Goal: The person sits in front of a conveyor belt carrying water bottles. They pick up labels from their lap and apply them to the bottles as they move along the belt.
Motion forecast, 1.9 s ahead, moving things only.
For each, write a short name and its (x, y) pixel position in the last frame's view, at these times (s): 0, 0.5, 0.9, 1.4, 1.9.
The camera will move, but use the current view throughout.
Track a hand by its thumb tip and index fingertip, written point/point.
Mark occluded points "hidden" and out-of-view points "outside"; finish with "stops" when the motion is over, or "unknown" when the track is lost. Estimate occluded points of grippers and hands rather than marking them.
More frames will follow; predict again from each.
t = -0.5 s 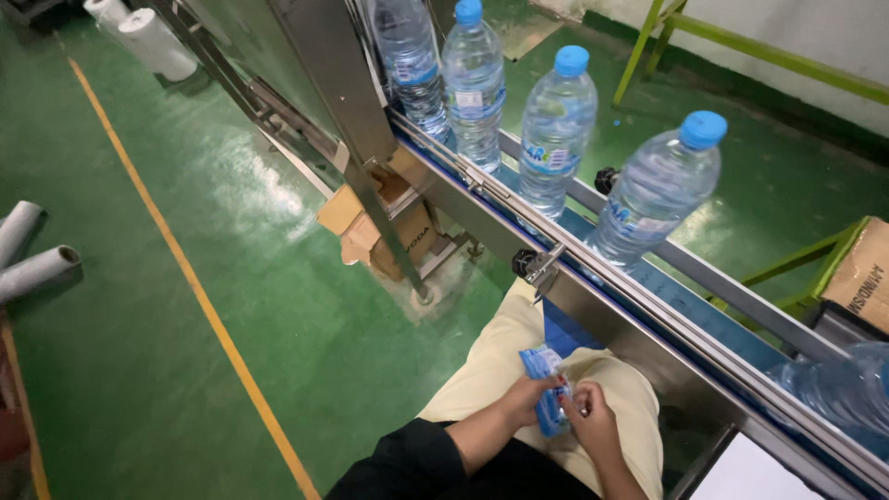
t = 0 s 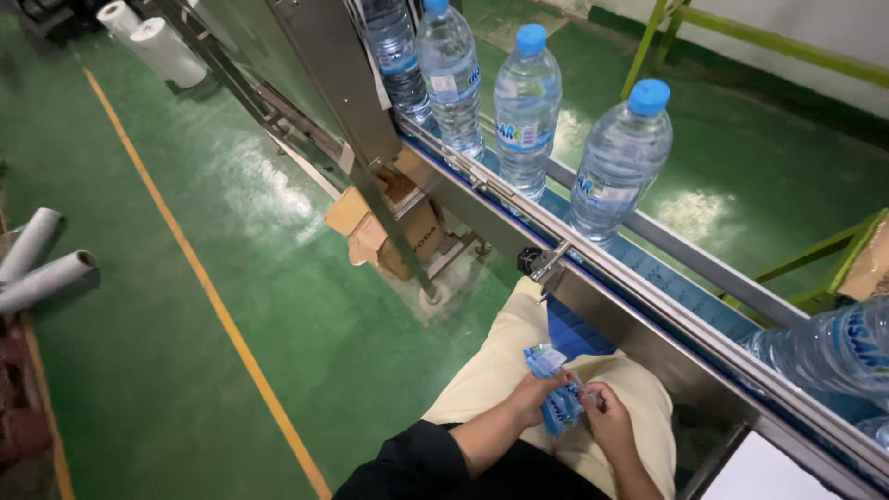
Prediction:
single blue sleeve label: hidden (580, 386) (628, 390) outside (821, 298)
right hand: (581, 395)/(582, 393) (578, 393)/(581, 388) (639, 389)/(637, 393) outside (788, 299)/outside

